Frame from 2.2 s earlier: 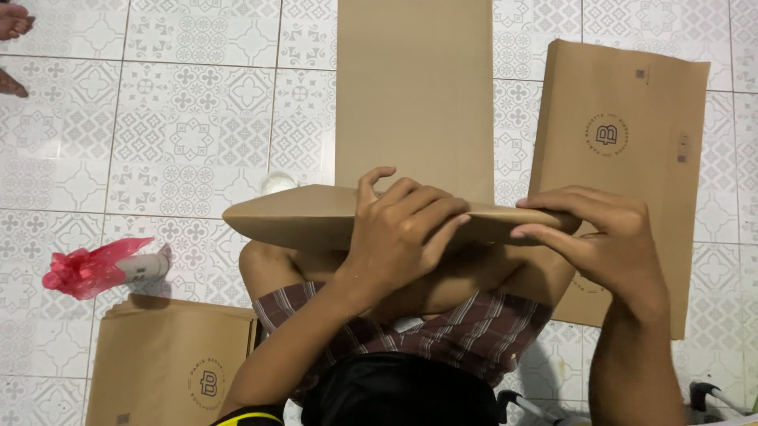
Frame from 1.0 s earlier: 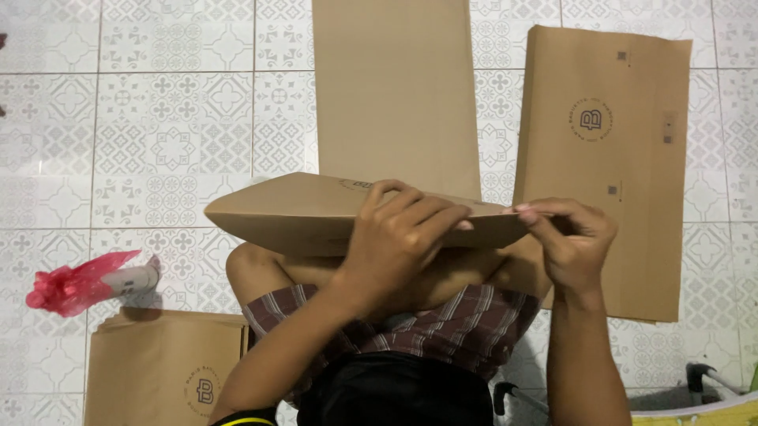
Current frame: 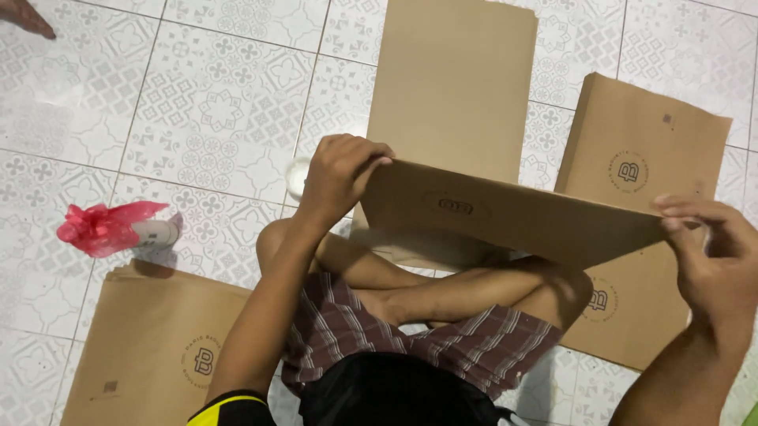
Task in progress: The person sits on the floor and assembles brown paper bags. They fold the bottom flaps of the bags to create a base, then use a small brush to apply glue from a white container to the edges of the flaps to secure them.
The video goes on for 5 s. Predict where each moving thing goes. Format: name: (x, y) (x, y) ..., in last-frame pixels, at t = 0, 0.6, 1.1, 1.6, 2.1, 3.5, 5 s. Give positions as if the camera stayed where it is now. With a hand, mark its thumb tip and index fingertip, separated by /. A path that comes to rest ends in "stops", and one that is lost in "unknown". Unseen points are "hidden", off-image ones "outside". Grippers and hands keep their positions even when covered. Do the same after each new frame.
brown paper bag sheet with logo: (509, 219) (515, 215) (526, 234) (558, 227) (485, 209) (424, 153) (433, 157)
left hand: (386, 159)/(388, 159) (390, 166)/(387, 154) (405, 166)/(406, 163) (420, 172)/(419, 173) (317, 107)/(319, 111) (352, 96)/(330, 74) (359, 207)/(341, 189)
right hand: (666, 214)/(674, 216) (474, 172)/(471, 170) (520, 189)/(489, 171) (425, 183)/(429, 170) (641, 174)/(648, 168) (467, 223)/(476, 198) (481, 222)/(496, 218)

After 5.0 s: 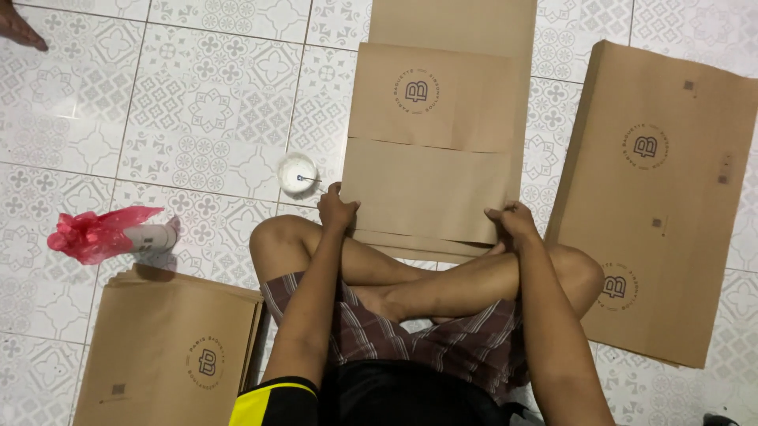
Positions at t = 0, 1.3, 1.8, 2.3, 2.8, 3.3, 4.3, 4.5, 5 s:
left hand: (357, 202)/(338, 184) (362, 191)/(356, 195) (357, 183)/(355, 195) (358, 193)/(356, 201) (365, 191)/(364, 201) (363, 189)/(360, 195) (361, 191)/(353, 189) (364, 194)/(353, 188) (351, 186)/(348, 187)
right hand: (484, 210)/(500, 205) (528, 187)/(526, 195) (514, 187)/(528, 195) (520, 191)/(518, 197) (449, 190)/(473, 202) (414, 178)/(436, 196) (399, 183)/(430, 197) (380, 190)/(412, 200) (386, 209)/(399, 181)

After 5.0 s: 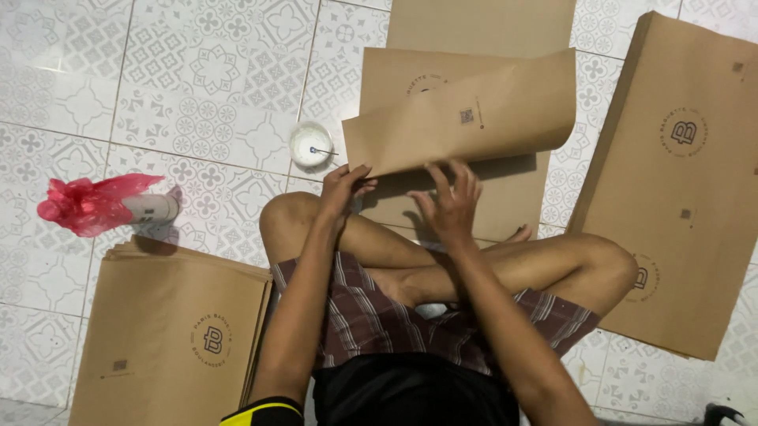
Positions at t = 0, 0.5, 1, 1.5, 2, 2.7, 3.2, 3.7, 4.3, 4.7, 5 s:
brown paper bag sheet with logo: (462, 112) (459, 140) (454, 168) (461, 168) (462, 167) (456, 170) (463, 167) (459, 167) (466, 173) stops
left hand: (370, 166)/(366, 166) (389, 185)/(351, 137) (380, 195)/(379, 191) (381, 202)/(379, 198) (389, 207)/(390, 200) (397, 207)/(406, 197) (436, 214)/(437, 201) (447, 208)/(449, 205) (475, 221)/(477, 217) (481, 220)/(482, 217) (495, 225)/(495, 214)
right hand: (410, 193)/(427, 163) (449, 174)/(442, 162) (445, 207)/(446, 185) (433, 210)/(429, 191) (432, 209)/(421, 198) (449, 211)/(449, 198) (454, 211)/(455, 198) (473, 216)/(480, 197) (478, 222)/(486, 206) (490, 224)/(499, 208) (496, 226)/(507, 210)

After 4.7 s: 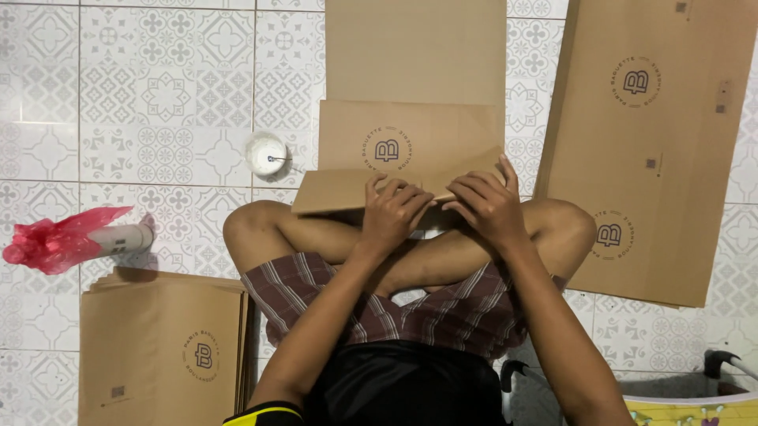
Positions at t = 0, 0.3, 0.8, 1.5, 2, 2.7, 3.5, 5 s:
brown paper bag sheet with logo: (409, 157) (409, 159) (412, 158) (412, 158) (413, 152) (410, 134) (411, 77) (408, 84)
left hand: (430, 200)/(431, 197) (444, 203)/(442, 193) (454, 200)/(454, 198) (480, 201)/(477, 198) (438, 204)/(443, 201) (391, 190)/(404, 177) (387, 181)/(373, 147) (464, 184)/(471, 163)
right hand: (443, 203)/(449, 186) (449, 204)/(457, 187) (473, 202)/(481, 184) (492, 203)/(495, 194) (491, 204)/(491, 196) (482, 187)/(475, 180) (445, 182)/(462, 147) (466, 186)/(482, 157)

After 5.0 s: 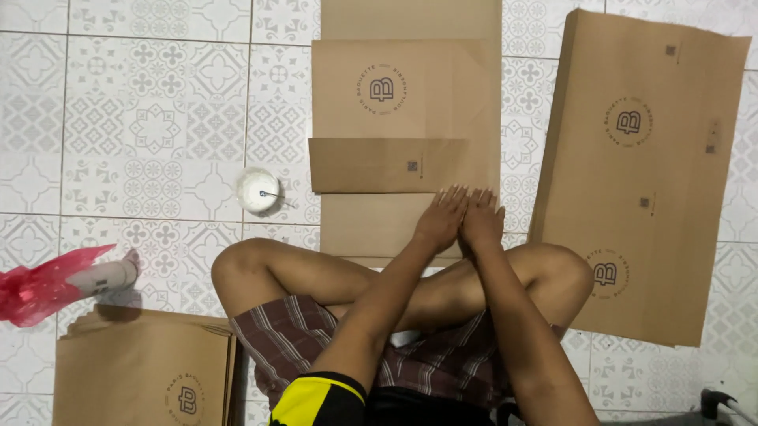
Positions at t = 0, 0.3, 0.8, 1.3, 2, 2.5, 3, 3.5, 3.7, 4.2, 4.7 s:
brown paper bag sheet with logo: (405, 118) (407, 117) (406, 120) (407, 121) (409, 121) (412, 134) (413, 147) (441, 123) (427, 125) (401, 148) (397, 137)
left hand: (461, 219)/(468, 198) (440, 221)/(438, 196) (360, 216)/(352, 189) (339, 206)/(319, 188) (339, 208)/(324, 189) (331, 205)/(325, 195) (333, 216)/(322, 197) (345, 206)/(341, 186) (385, 211)/(381, 198) (367, 212)/(337, 179) (360, 204)/(340, 186)
right hand: (463, 220)/(479, 191) (452, 224)/(481, 191) (451, 223)/(482, 191) (450, 223)/(482, 191) (439, 216)/(473, 187) (473, 203)/(490, 203) (483, 209)/(507, 199) (509, 194)/(516, 198) (467, 206)/(476, 205) (462, 199)/(467, 195) (440, 201)/(453, 187)

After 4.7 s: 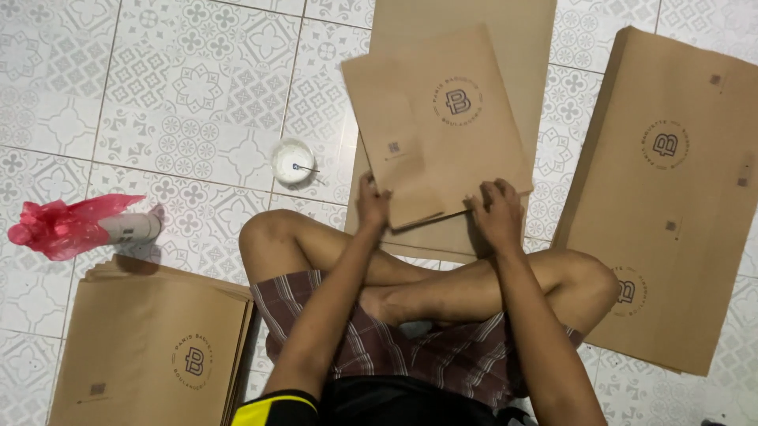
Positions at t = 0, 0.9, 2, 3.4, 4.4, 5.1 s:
brown paper bag sheet with logo: (436, 127) (451, 118) (435, 107) stops
small glue brush: (306, 168) (306, 168) (306, 168) (313, 145) (314, 150) (414, 165)
white glue cup: (293, 162) (293, 162) (293, 162) (304, 154) (308, 153) (273, 147)
left hand: (388, 189)/(369, 169) (355, 173)/(356, 166) (368, 198)/(365, 182) (301, 176)/(279, 121) (306, 176)/(284, 122) (296, 163)/(256, 124)
right hand: (471, 195)/(484, 183) (490, 186)/(490, 161) (473, 222)/(474, 192) (325, 149)/(332, 151) (341, 157)/(340, 165) (424, 177)/(419, 180)

